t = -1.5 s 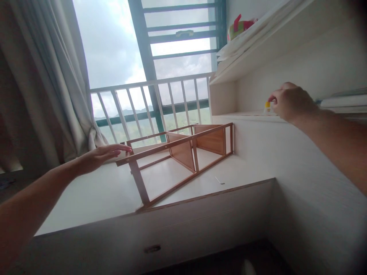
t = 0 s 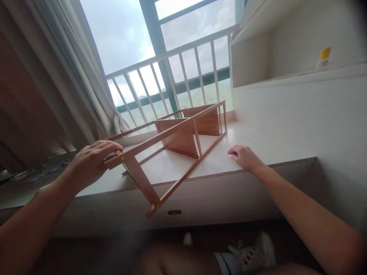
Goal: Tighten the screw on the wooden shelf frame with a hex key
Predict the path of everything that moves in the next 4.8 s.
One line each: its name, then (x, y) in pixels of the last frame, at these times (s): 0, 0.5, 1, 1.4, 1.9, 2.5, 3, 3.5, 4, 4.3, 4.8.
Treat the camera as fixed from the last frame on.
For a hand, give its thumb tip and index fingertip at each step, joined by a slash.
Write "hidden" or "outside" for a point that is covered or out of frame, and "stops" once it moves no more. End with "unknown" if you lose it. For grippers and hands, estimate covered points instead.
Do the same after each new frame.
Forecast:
wooden shelf frame: (171, 148) (170, 150) (164, 152) (164, 152) (162, 153) (162, 152) (162, 153) (162, 153) (156, 155) stops
silver hex key: (239, 161) (239, 161) (239, 161) (239, 161) (239, 161) (239, 161) (239, 161) (239, 161) (239, 161) (239, 161) (243, 168)
small metal screw: hidden hidden (225, 169) (171, 216) (169, 217) (169, 216) (169, 215) (174, 214) stops
left hand: (118, 154)/(122, 153) (122, 158)/(124, 156) (124, 215)/(131, 220) (156, 217)/(164, 212) (156, 217)/(163, 212) (165, 214)/(165, 209) (165, 214)/(166, 209) (163, 213)/(166, 216) (193, 224)/(195, 230) (209, 226)/(207, 235) (221, 232)/(221, 240)
right hand: (226, 154)/(226, 150) (227, 153)/(227, 150) (228, 171)/(227, 169) (173, 220)/(172, 221) (170, 219)/(169, 221) (167, 216)/(170, 218) (167, 215)/(169, 224) (175, 221)/(180, 221) (234, 167)/(236, 159) (237, 169)/(236, 160) (252, 169)/(245, 168)

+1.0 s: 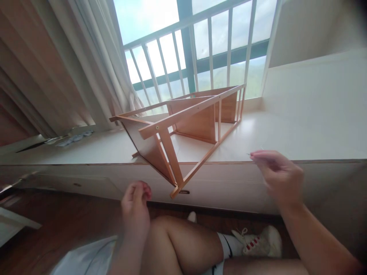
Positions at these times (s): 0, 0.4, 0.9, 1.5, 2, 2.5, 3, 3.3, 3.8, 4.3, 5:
wooden shelf frame: (183, 130) (183, 130) (180, 130) (180, 130) (180, 130) (180, 131) (174, 132) stops
silver hex key: (265, 150) (265, 150) (265, 150) (265, 150) (265, 150) (265, 150) (265, 150) (265, 150) (268, 158) (229, 179) (207, 199)
small metal screw: (250, 155) (186, 192) (183, 192) (182, 191) (182, 191) (185, 191) stops
left hand: (142, 182)/(147, 187) (171, 189)/(178, 187) (171, 190)/(177, 187) (180, 189)/(179, 185) (179, 189)/(179, 185) (177, 188)/(179, 191) (202, 203)/(202, 209) (216, 208)/(213, 215) (228, 216)/(226, 222) (219, 199)/(221, 209) (201, 196)/(204, 206)
right hand: (256, 157)/(254, 155) (189, 195)/(188, 195) (185, 194)/(184, 195) (182, 191)/(184, 193) (182, 190)/(182, 198) (187, 197)/(191, 198) (259, 155)/(263, 147) (261, 158)/(262, 149) (280, 160)/(273, 158) (239, 182)/(233, 182) (210, 202)/(213, 207)

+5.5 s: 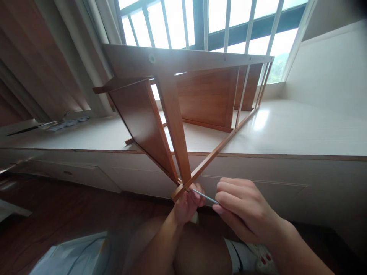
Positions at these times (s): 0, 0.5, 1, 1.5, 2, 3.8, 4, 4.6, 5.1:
wooden shelf frame: (182, 107) (185, 103) (187, 105) (187, 103) (187, 103) stops
silver hex key: (204, 196) (199, 201) (201, 200) (200, 200) (199, 200) (197, 196) (199, 196) (196, 200) (198, 198)
left hand: (185, 188)/(198, 199) (170, 184)/(183, 195) (178, 182)/(186, 188) (182, 182)/(184, 187) (179, 183)/(182, 186) (178, 185)/(186, 191) (181, 189)/(189, 194) (184, 192)/(188, 196) (181, 194)/(188, 197)
right hand: (215, 206)/(226, 217) (210, 208)/(221, 219) (211, 209)/(221, 220) (211, 210)/(226, 226) (208, 213)/(220, 231) (206, 196)/(209, 236) (203, 206)/(212, 227) (202, 208)/(205, 220) (204, 206)/(209, 220)

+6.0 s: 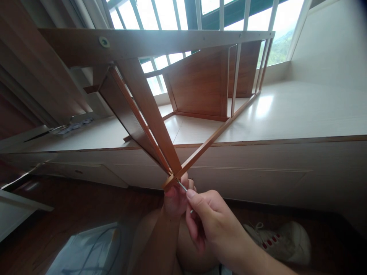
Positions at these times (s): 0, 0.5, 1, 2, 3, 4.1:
silver hex key: (183, 187) (187, 186) (193, 185) (188, 191) stops
left hand: (166, 190)/(179, 189) (178, 188)/(187, 185) (187, 184)/(190, 188) (181, 186)/(186, 189) stops
right hand: (188, 188)/(194, 239) (193, 193)/(198, 210) (203, 194)/(202, 195) (206, 206)/(195, 197) (207, 208)/(198, 201) (200, 203)/(196, 201)

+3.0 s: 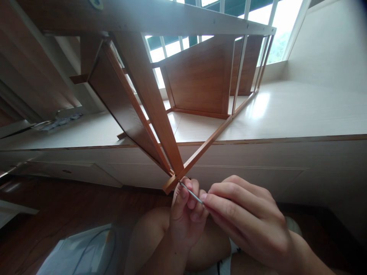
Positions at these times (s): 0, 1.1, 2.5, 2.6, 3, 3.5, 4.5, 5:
right hand: (213, 211)/(205, 205) (206, 207)/(203, 205) (198, 204)/(197, 222) (199, 205)/(197, 223) (204, 206)/(199, 205) (209, 209)/(198, 197) (205, 204)/(202, 208) (206, 207)/(199, 201)

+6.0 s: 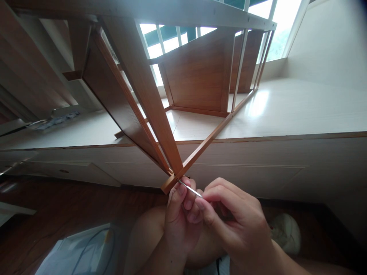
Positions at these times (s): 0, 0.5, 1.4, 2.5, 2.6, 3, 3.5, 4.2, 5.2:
right hand: (202, 202)/(201, 211) (207, 209)/(197, 202) (198, 205)/(198, 214) (210, 207)/(198, 200) (208, 206)/(199, 200) (196, 204)/(196, 218) (202, 209)/(196, 207) (207, 209)/(196, 202) (209, 207)/(199, 196)

